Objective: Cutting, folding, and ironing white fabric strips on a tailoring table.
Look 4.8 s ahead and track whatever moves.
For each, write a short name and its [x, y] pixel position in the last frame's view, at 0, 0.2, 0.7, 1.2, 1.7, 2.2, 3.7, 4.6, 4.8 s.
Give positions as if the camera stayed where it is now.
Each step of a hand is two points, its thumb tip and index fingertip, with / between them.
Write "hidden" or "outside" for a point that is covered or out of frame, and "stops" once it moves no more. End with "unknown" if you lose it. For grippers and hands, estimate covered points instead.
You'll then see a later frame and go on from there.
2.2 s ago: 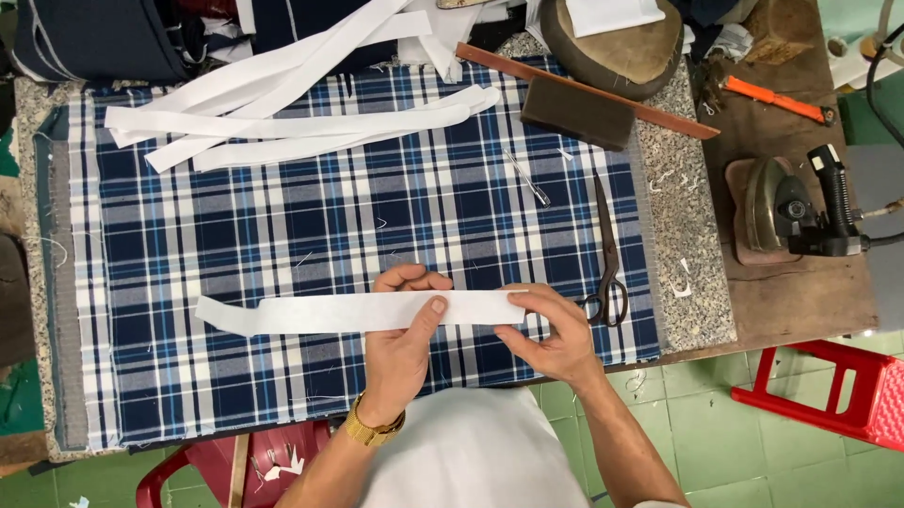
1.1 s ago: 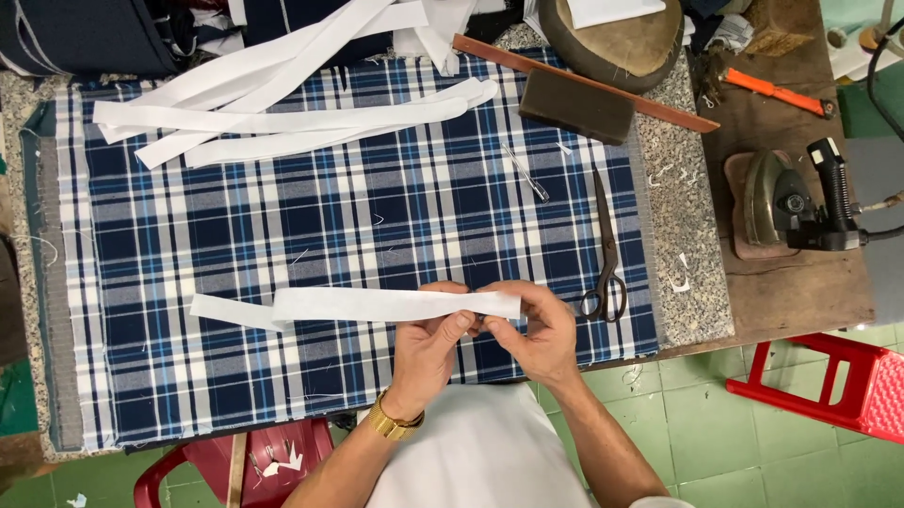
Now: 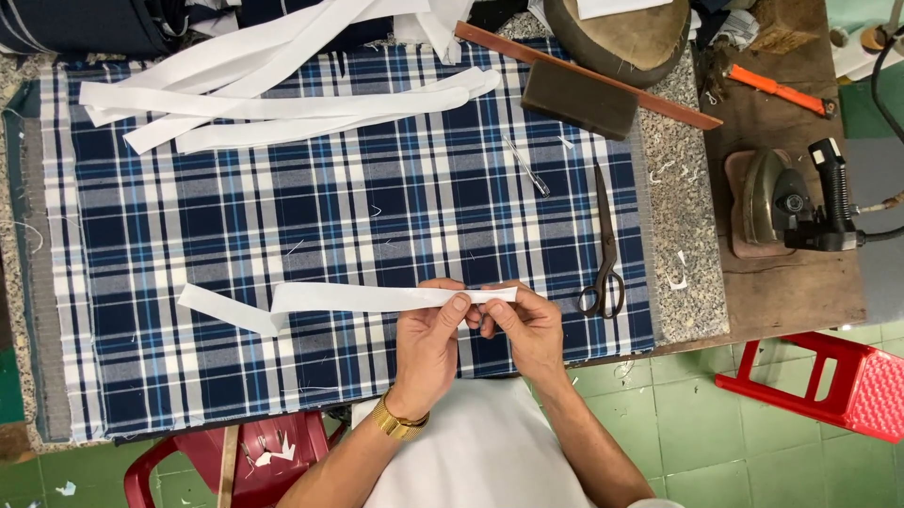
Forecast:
large black tailor's scissors: [607, 250] [607, 250] [607, 250] [607, 250] [607, 250] [607, 250] [500, 323] stops
white fabric strip with square ends: [339, 296] [339, 297] [331, 277] [325, 269] [323, 261] [306, 228] [270, 241] stops
left hand: [465, 294]/[467, 287] [466, 292]/[469, 283] [477, 293]/[482, 292] [462, 287]/[467, 283] [464, 285]/[470, 285] [456, 280]/[459, 277] [422, 242]/[425, 250] [423, 251]/[427, 253] [424, 251]/[430, 255]
right hand: [490, 301]/[481, 294] [489, 298]/[481, 289] [485, 296]/[476, 288] [485, 299]/[482, 292] [485, 292]/[482, 297] [525, 282]/[520, 262] [506, 380]/[493, 329] [488, 377]/[486, 329] [487, 376]/[486, 329]

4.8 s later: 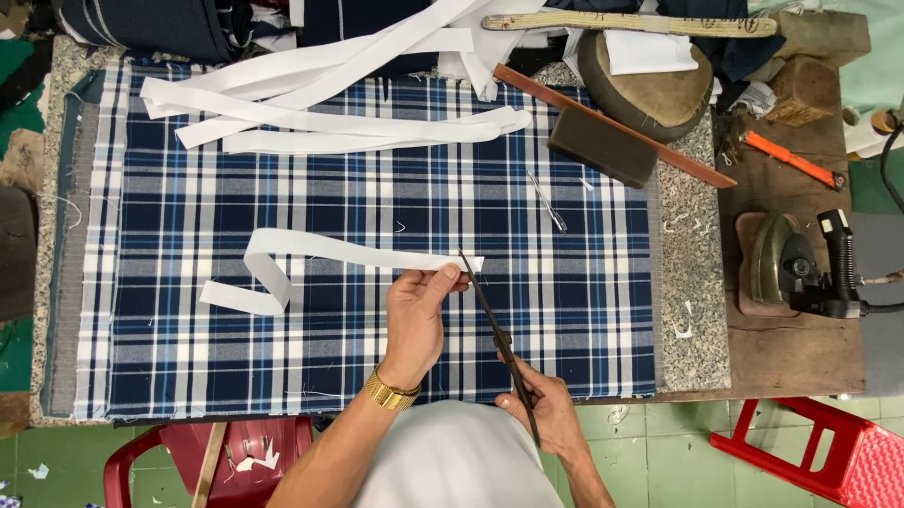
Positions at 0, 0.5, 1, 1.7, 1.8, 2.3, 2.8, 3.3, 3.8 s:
large black tailor's scissors: [506, 347] [507, 346] [579, 290] [604, 271] stops
white fabric strip with square ends: [311, 244] [316, 242] [382, 226] [408, 249] stops
white fabric strip with rounded end: [322, 123] [322, 123] [322, 123] [322, 123] [322, 123] [322, 123] [323, 131] [343, 248] [336, 264]
left hand: [453, 269]/[457, 273] [458, 270]/[459, 274] [495, 322]/[497, 322] [393, 264]/[392, 250] [398, 236]/[393, 220] [426, 148]/[427, 114] [418, 148]/[418, 121] [427, 253]/[431, 223] [413, 278]/[419, 252]
right hand: [496, 398]/[498, 352] [497, 395]/[501, 353] [556, 336]/[579, 322] [581, 314]/[589, 303] [576, 316]/[582, 306] [572, 318]/[582, 305] [573, 318]/[583, 305] [556, 294]/[561, 268] [521, 270]/[498, 263]

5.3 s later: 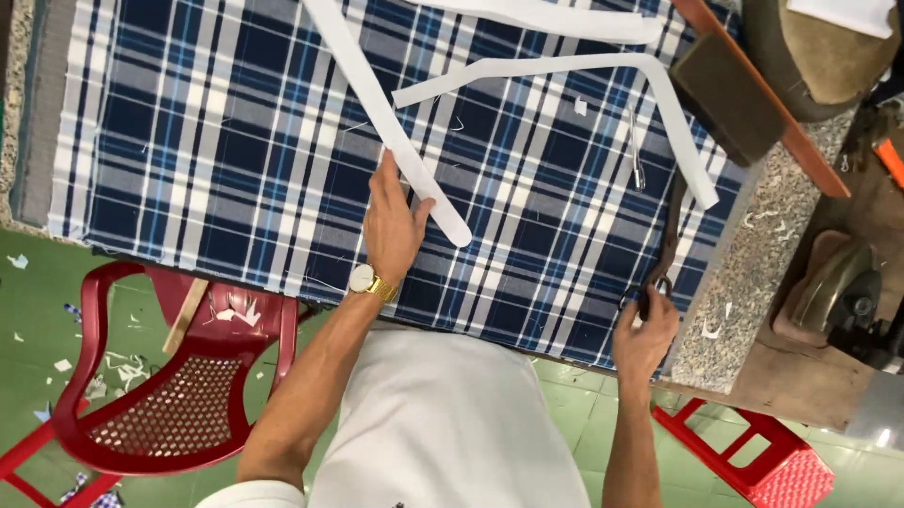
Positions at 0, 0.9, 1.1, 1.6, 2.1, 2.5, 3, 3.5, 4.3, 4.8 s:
large black tailor's scissors: [667, 251] [533, 335] [522, 330] [513, 296] [509, 291] stops
white fabric strip with rounded end: [339, 42] [358, 86] stops
left hand: [427, 200]/[384, 153] [458, 228]/[426, 186] [456, 226]/[428, 186] [446, 220]/[427, 184] stops
right hand: [633, 303]/[649, 289] [553, 371]/[525, 346] [538, 366]/[516, 345] [524, 332]/[518, 310] [516, 334]/[516, 309] [515, 333]/[515, 309] [514, 333]/[514, 311] [515, 331]/[516, 311] [512, 329]/[513, 310] [508, 329]/[508, 312]

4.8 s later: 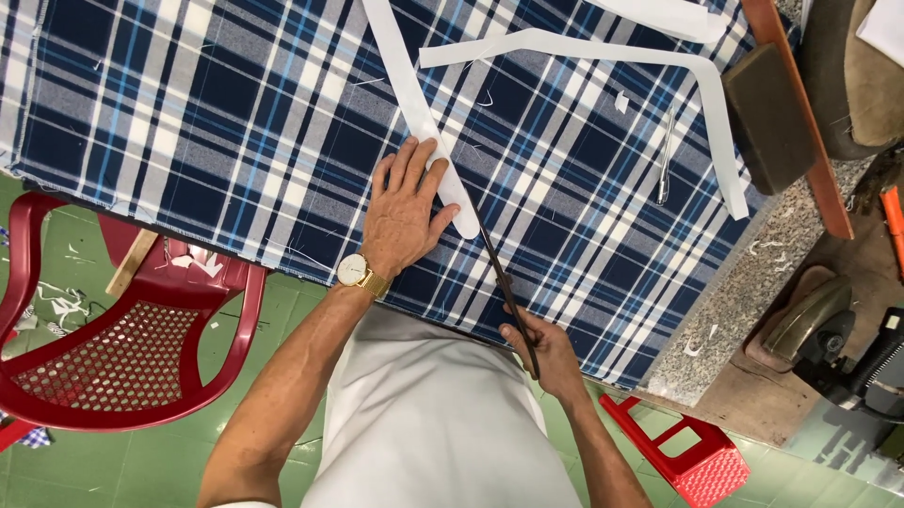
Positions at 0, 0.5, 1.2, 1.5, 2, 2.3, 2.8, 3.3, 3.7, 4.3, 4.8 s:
large black tailor's scissors: [506, 288] [636, 292] [662, 288] stops
white fabric strip with square ends: [624, 52] [624, 52] [624, 52] [624, 52] [624, 52] [624, 52] [624, 52] [624, 44] [535, 61] [495, 130] [462, 95]
white fabric strip with rounded end: [386, 31] [359, 16] [322, 145] [325, 129] [343, 137] [386, 80] outside outside stops
left hand: [461, 204]/[447, 161] [459, 217]/[449, 169] [484, 246]/[483, 192] [475, 245]/[482, 199] [424, 176]/[437, 156] [465, 126]/[474, 125] [639, 34]/outside [599, 48]/[590, 30] [513, 67]/[503, 74] [400, 130]/[404, 137] [372, 65]/[376, 59]
right hand: [506, 328]/[507, 308] [600, 316]/[616, 310] [619, 316]/[649, 306] [470, 265]/[478, 234] [623, 248]/[639, 233] [624, 246]/[642, 232] [622, 240]/[642, 229] [619, 118]/[652, 97] [501, 172]/[482, 153] [673, 153]/[655, 130] [691, 164]/[671, 143]

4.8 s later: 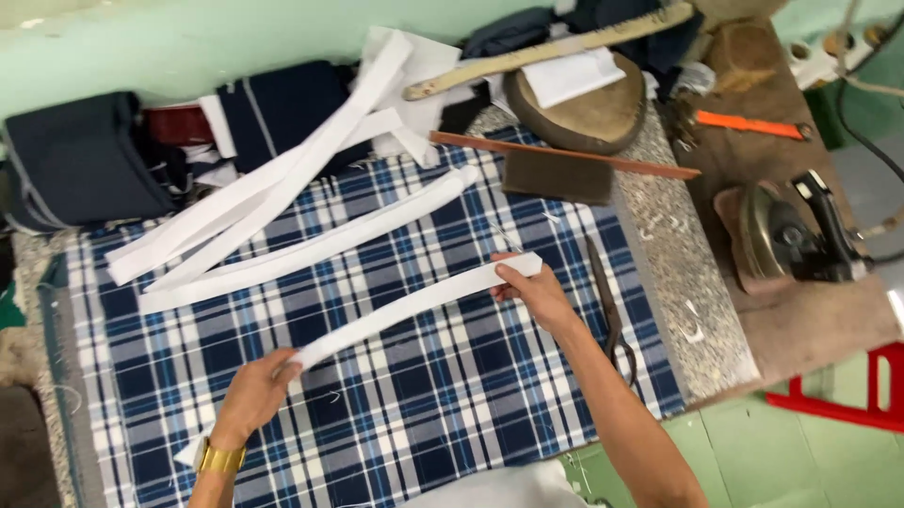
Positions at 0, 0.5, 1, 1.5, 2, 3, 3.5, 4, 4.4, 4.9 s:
large black tailor's scissors: [610, 313] [610, 313] [610, 313] [610, 313] [610, 313] [610, 313] [616, 323] [619, 329] [568, 423] [546, 395]
white fabric strip with square ends: [364, 327] [313, 247] stops
long white fabric strip: [297, 176] [297, 176] [300, 173] [239, 251] [414, 399] [340, 392] [332, 394] stops
left hand: [297, 365]/[302, 355] [257, 255]/[246, 238] [314, 180]/[292, 161] [291, 204]/[306, 177] [411, 439]/[390, 397] [330, 404]/[360, 402] [420, 389]/[406, 369] [439, 364]/[431, 344] [461, 371]/[456, 348] [470, 372]/[462, 348]
right hand: [499, 268]/[492, 256] [468, 184]/[496, 167] [617, 317]/[635, 308] [521, 315]/[512, 294] [476, 323]/[454, 305] [506, 336]/[501, 347] [603, 371]/[607, 356] [613, 383]/[629, 352] [580, 460]/[563, 438] [551, 436]/[546, 420]

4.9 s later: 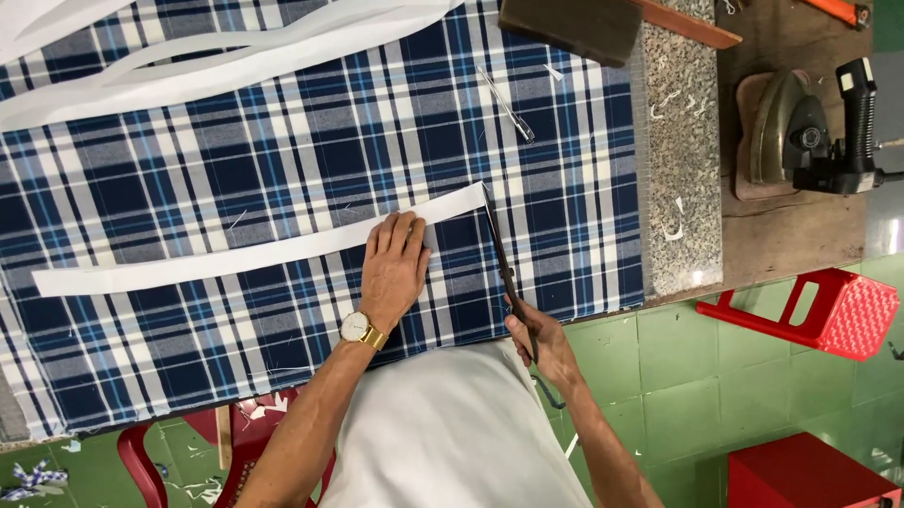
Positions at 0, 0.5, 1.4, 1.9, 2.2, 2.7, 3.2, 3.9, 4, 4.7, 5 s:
large black tailor's scissors: [508, 279] [502, 268] [502, 268] [590, 229] [602, 202] [602, 215] stops
long white fabric strip: [264, 255] [264, 255] [264, 255] [264, 255] [264, 258] [265, 274] [242, 371] [158, 389] [156, 386] [159, 385] [171, 384]
left hand: [429, 247]/[423, 219] [429, 245]/[424, 218] [431, 245]/[425, 217] [399, 242]/[381, 210] [392, 241]/[379, 216] [382, 254]/[361, 226] [424, 292]/[409, 281] [429, 279]/[442, 275] [433, 273]/[441, 277] [448, 272]/[444, 275] [449, 268]/[444, 267]
right hand: [508, 319]/[504, 304] [501, 304]/[498, 292] [496, 306]/[498, 294] [567, 269]/[586, 257] [577, 253]/[608, 226] [479, 233]/[489, 231] [447, 277]/[440, 225] [441, 258]/[415, 239] [440, 263]/[412, 244] [462, 283]/[448, 222] [483, 245]/[459, 221]

